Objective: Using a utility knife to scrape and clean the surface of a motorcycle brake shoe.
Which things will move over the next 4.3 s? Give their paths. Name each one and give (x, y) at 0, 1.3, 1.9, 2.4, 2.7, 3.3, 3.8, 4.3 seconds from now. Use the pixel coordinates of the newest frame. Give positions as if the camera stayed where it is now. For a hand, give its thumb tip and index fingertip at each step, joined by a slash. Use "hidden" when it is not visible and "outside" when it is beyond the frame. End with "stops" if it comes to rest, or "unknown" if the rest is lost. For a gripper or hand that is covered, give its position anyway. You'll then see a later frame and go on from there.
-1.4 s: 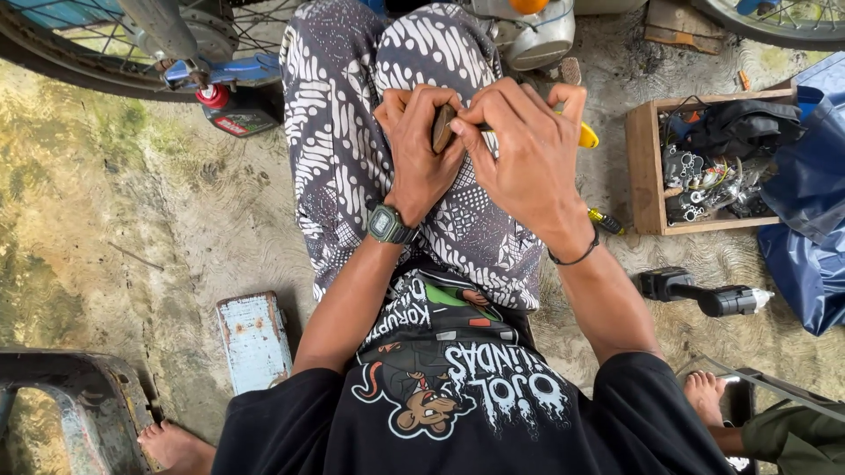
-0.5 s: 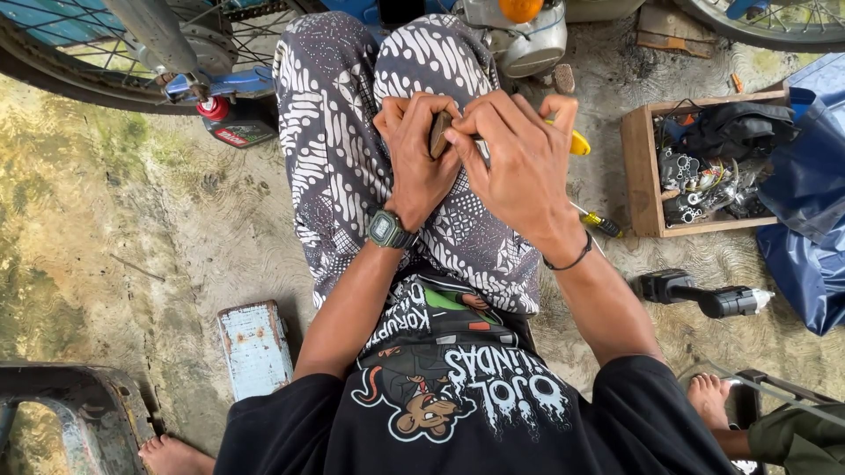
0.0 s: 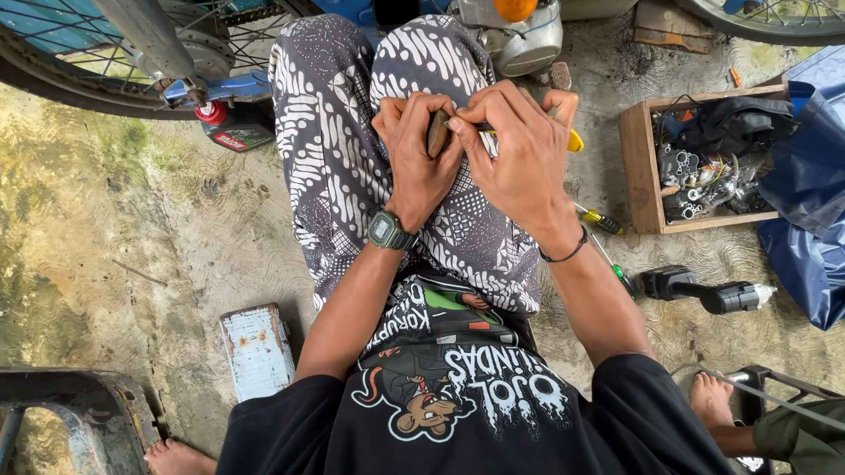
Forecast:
brown motorcycle brake shoe: (437, 133) (435, 157) (436, 168) (439, 180) (439, 181) (438, 183) stops
yellow utility knife: (570, 139) (575, 156) (586, 168) (593, 170) (590, 176) stops
left hand: (464, 124)/(457, 113) (472, 141)/(458, 140) (477, 157)/(463, 146) (481, 170)/(461, 155) (480, 176)/(462, 155) (479, 182)/(460, 156) (477, 181)/(455, 159) (475, 181)/(455, 161)
right hand: (454, 113)/(467, 126) (450, 130)/(466, 136) (449, 162)/(466, 169) (457, 159)/(473, 173) (454, 170)/(471, 183) stops

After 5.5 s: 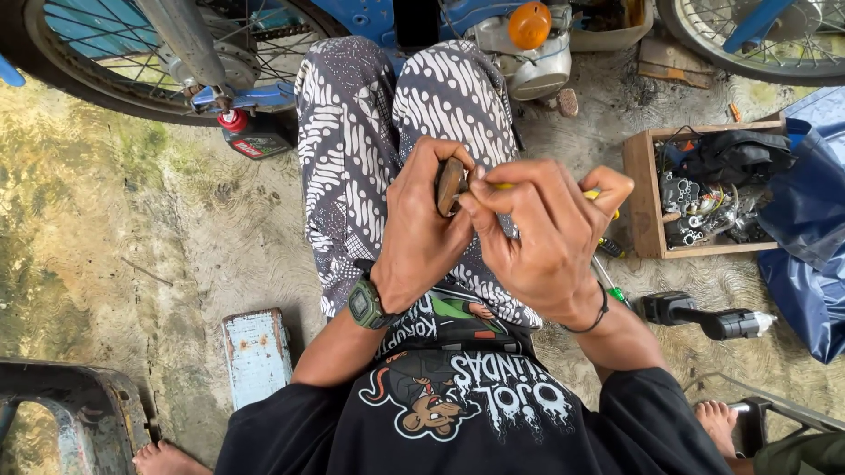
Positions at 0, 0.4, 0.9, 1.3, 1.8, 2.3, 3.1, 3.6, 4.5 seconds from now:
yellow utility knife: (590, 195) (586, 202) (586, 193) (580, 196) (580, 192) (579, 192) (596, 179) (601, 194) (603, 197)
left hand: (485, 191)/(471, 161) (477, 191)/(470, 159) (477, 185)/(463, 154) (469, 188)/(459, 153) (465, 185)/(457, 151) (466, 188)/(460, 156) (485, 190)/(467, 168) (486, 196)/(473, 175) (482, 197)/(472, 176)
right hand: (464, 184)/(480, 201) (457, 188)/(478, 210) (462, 182)/(475, 195) (459, 186)/(471, 199) (455, 182)/(470, 188) (457, 184)/(469, 191) (477, 165)/(494, 176) (467, 185)/(483, 198) (468, 191)/(482, 201)

